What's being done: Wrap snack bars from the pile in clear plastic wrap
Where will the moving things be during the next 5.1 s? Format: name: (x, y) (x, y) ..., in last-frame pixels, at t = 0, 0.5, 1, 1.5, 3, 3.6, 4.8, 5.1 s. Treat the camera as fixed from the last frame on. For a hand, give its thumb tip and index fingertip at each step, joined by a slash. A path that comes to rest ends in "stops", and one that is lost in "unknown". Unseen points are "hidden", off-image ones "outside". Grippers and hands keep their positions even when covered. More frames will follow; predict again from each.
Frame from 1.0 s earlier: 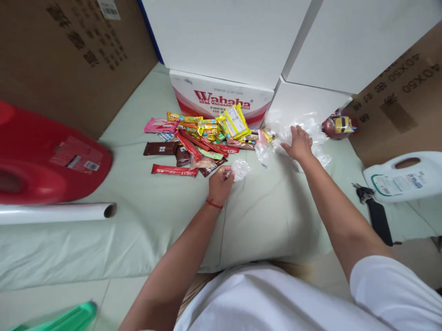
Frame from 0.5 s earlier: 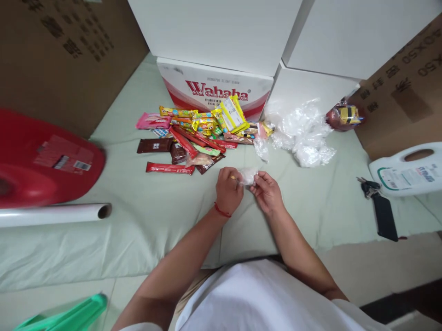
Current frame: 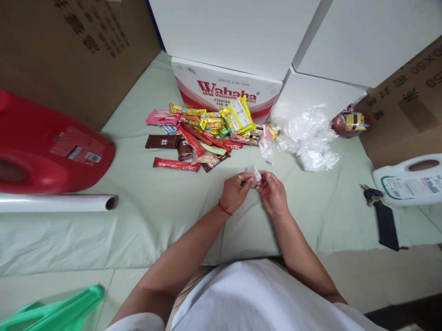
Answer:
clear plastic wrap sheet: (255, 176) (256, 173) (260, 179) (256, 187) (263, 183) (268, 185) (260, 186) (261, 190)
left hand: (251, 179)/(254, 178) (256, 182)/(250, 181) (249, 178)/(244, 179) (249, 170)/(241, 173) (246, 170)/(241, 174) (265, 190)/(256, 179) (241, 194)/(236, 196) (249, 204)/(240, 204)
right hand: (264, 173)/(257, 174) (254, 185)/(252, 178) (275, 176)/(274, 178) (274, 181)/(276, 179) (284, 184)/(284, 184) (289, 180)/(290, 184) (287, 177)/(287, 169) (272, 188)/(279, 169)

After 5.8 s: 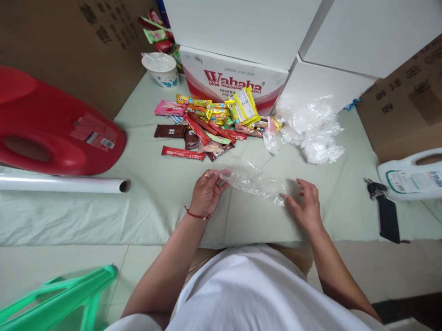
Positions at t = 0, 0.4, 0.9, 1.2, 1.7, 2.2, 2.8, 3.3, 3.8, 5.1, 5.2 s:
clear plastic wrap sheet: (253, 182) (244, 181) (249, 188) (244, 198) (251, 193) (249, 190) (249, 191) (251, 192) (251, 196) stops
left hand: (221, 172)/(216, 177) (221, 172)/(216, 179) (209, 194)/(203, 202) (200, 233)/(194, 244) (232, 183)/(234, 173) (233, 182)/(234, 168) stops
right hand: (286, 194)/(295, 181) (263, 185)/(258, 185) (287, 172)/(288, 180) (274, 168)/(275, 174) (285, 164)/(284, 161) (279, 218)/(277, 208) (282, 225)/(281, 214) (292, 228)/(284, 226) (290, 240)/(283, 238) (195, 246)/(197, 250) (195, 263)/(197, 264)

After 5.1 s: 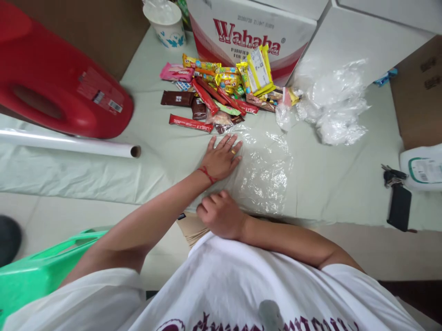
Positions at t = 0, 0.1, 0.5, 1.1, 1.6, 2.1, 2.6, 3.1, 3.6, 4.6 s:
clear plastic wrap sheet: (256, 171) (254, 172) (253, 172) (253, 169) (251, 168) (254, 171) (247, 174) (248, 174) (248, 170) (247, 170)
bunch of red and green snack bars: (260, 104) (260, 104) (260, 104) (260, 104) (257, 100) (250, 108) (243, 154) (244, 157) (236, 158) (236, 158)
left hand: (239, 156)/(242, 143) (239, 156)/(242, 143) (238, 157)/(242, 143) (231, 160)/(233, 143) (231, 159)/(233, 143) (235, 162)/(234, 143) (227, 157)/(232, 142) (222, 154)/(226, 143) (218, 154)/(226, 142) (216, 157)/(226, 143)
right hand: (201, 212)/(204, 216) (202, 226)/(203, 228) (280, 194)/(283, 176) (269, 115)/(263, 103) (257, 103)/(260, 99) (260, 118)/(258, 113) (259, 161)/(256, 157) (258, 161)/(253, 155) (239, 164)/(240, 157) (243, 164)/(236, 155)

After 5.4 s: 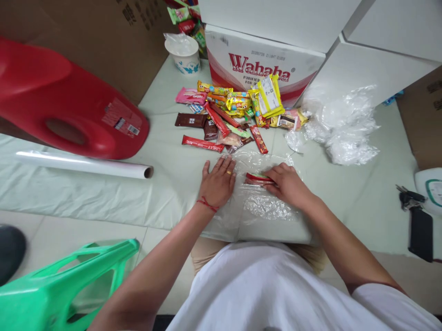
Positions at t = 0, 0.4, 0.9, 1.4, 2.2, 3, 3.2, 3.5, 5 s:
clear plastic wrap sheet: (261, 191) (261, 192) (258, 192) (258, 190) (260, 192) (260, 192) (261, 192) (258, 192) (253, 177)
bunch of red and green snack bars: (259, 180) (251, 184) (248, 181) (248, 181) (256, 185) stops
pair of long red snack bars: (220, 118) (220, 118) (220, 118) (220, 118) (215, 114) (253, 184) (257, 189) stops
left hand: (235, 174)/(238, 160) (231, 173)/(236, 162) (233, 172)/(237, 162) (232, 171)/(237, 162) (233, 172)/(237, 163) (229, 170)/(236, 164) (229, 170)/(236, 164) (231, 171)/(236, 164) (218, 198)/(223, 198)
right hand: (264, 185)/(262, 177) (252, 189)/(250, 184) (253, 194)/(250, 178) (257, 187)/(254, 182) (222, 124)/(225, 120) (267, 186)/(257, 178) (270, 185)/(259, 174) (268, 196)/(261, 179) (277, 186)/(271, 186)

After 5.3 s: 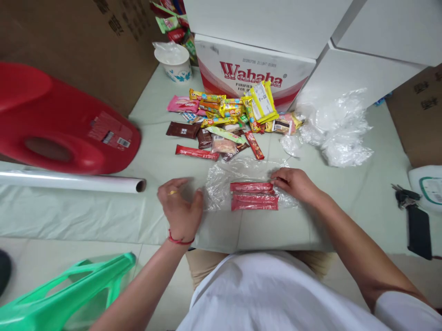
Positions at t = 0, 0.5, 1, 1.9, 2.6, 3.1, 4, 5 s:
clear plastic wrap sheet: (250, 184) (250, 182) (249, 182) (251, 196) (259, 193) (261, 194) (254, 195) (254, 193)
left hand: (196, 190)/(187, 181) (254, 205)/(261, 195) (250, 204)/(259, 199) (189, 180)/(189, 166) (241, 201)/(238, 202) (258, 211)/(258, 192) (257, 209)/(258, 193) (256, 215)/(260, 192)
right hand: (272, 180)/(270, 180) (274, 170)/(271, 171) (253, 159)/(252, 160) (251, 213)/(237, 209) (247, 209)/(239, 204) (295, 183)/(297, 175) (265, 188)/(268, 191) (256, 238)/(249, 229)

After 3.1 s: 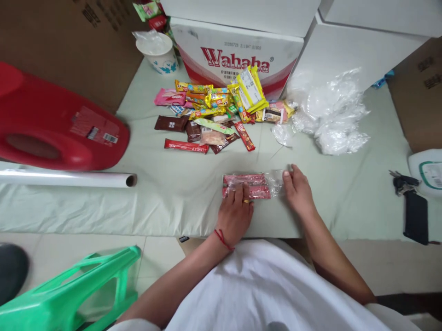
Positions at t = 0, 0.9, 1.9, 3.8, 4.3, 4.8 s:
clear plastic wrap sheet: (253, 185) (246, 186) (246, 184) (388, 142) (381, 115) (373, 86)
bunch of red and green snack bars: (247, 186) (244, 186) (247, 184) (388, 142) (381, 115) (373, 86)
pair of long red snack bars: (247, 186) (245, 186) (247, 184) (385, 142) (379, 115) (373, 86)
left hand: (250, 202)/(249, 183) (249, 200)/(249, 184) (246, 205)/(251, 183) (207, 207)/(206, 204) unknown
right hand: (285, 172)/(289, 164) (253, 178)/(257, 181) (246, 227)/(239, 219) (388, 137)/(395, 136) unknown

